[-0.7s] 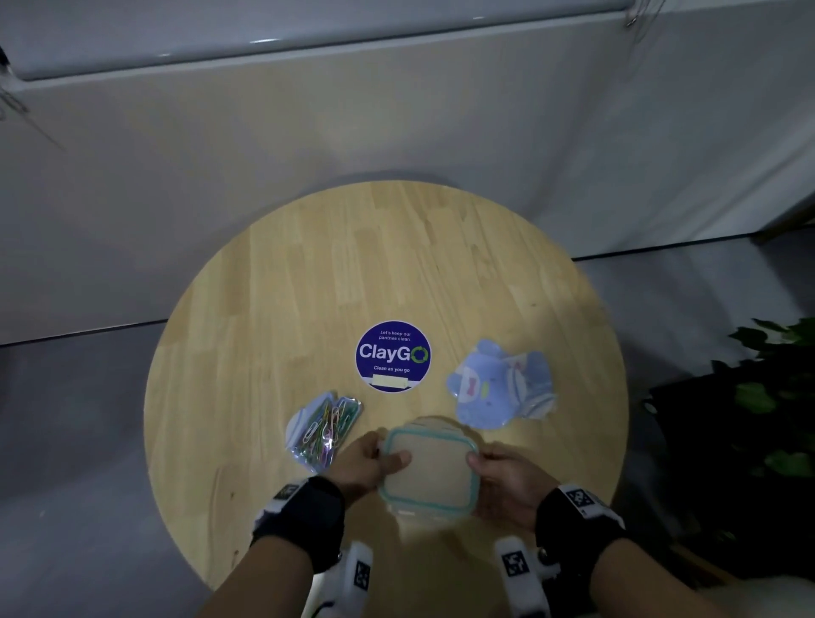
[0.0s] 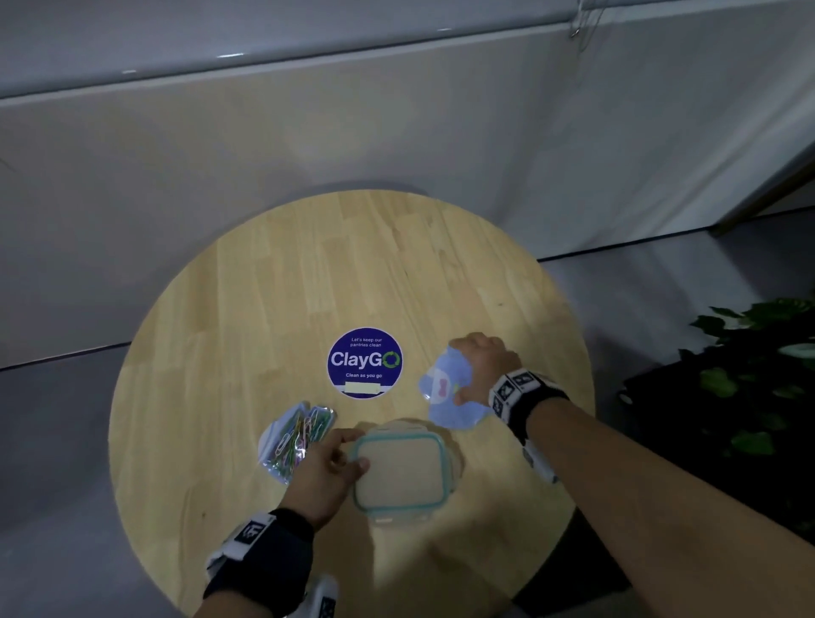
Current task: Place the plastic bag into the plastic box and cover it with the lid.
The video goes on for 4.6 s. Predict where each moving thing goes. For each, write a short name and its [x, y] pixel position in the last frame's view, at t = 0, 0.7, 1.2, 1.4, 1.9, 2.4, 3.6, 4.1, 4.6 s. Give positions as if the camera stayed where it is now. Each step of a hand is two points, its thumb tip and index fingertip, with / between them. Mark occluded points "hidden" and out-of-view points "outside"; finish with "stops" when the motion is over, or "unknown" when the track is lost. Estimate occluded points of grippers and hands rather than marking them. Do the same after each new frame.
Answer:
light blue plastic bag: [458, 389] [468, 379] [452, 362] [436, 382] [442, 381] [397, 474] [390, 449] [408, 474] [416, 469]
clear lid with teal rim: [401, 471] [388, 475] [392, 490] [390, 504] [410, 530] [399, 555] [403, 507] [402, 524] [415, 511]
left hand: [365, 459]/[365, 437] [356, 454]/[351, 444] [356, 470]/[357, 459] [352, 493]/[353, 481] [374, 523]/[377, 507] [359, 557]/[367, 534] [370, 483]/[379, 468] [365, 495]/[377, 485] [377, 486]/[388, 476]
right hand: [455, 399]/[456, 346] [480, 387]/[518, 356] [447, 356]/[458, 342] [437, 370]/[454, 342] [447, 365]/[462, 349] [417, 462]/[424, 432] [405, 463]/[406, 430] [424, 459]/[436, 456] [432, 461]/[428, 445]

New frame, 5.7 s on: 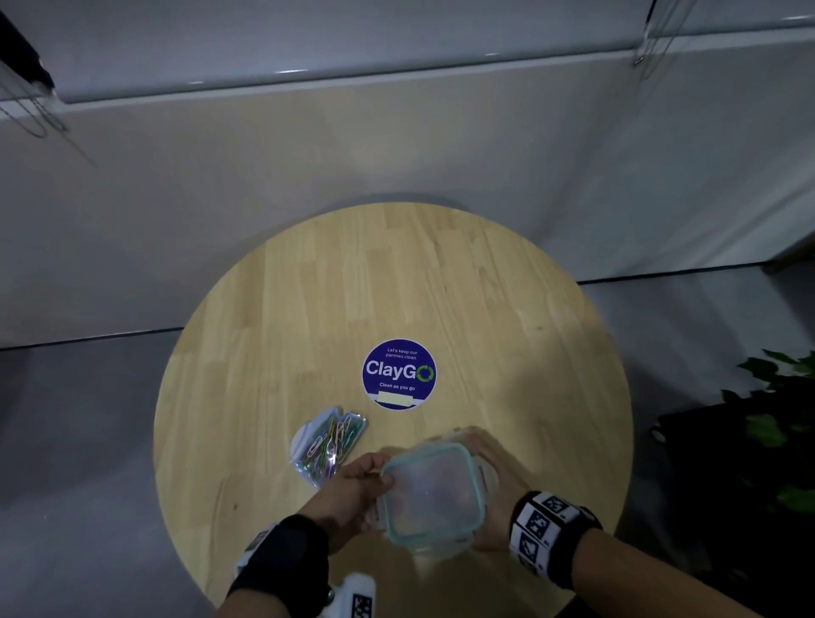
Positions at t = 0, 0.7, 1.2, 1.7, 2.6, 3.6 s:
light blue plastic bag: [436, 491] [446, 473] [450, 474] stops
clear lid with teal rim: [432, 493] [446, 469] [450, 470] stops
clear plastic box: [438, 503] [450, 485] [453, 485] [454, 483] [453, 488] [450, 482]
left hand: [395, 482]/[402, 472] [404, 454]/[410, 446] [412, 462]/[400, 472] [417, 473]/[401, 472] [413, 479]/[387, 482] [424, 453]/[419, 453]
right hand: [440, 531]/[447, 484] [466, 451]/[472, 436] [476, 447]/[495, 448] [483, 448]/[501, 451] [484, 444]/[512, 441] [471, 479]/[474, 496]

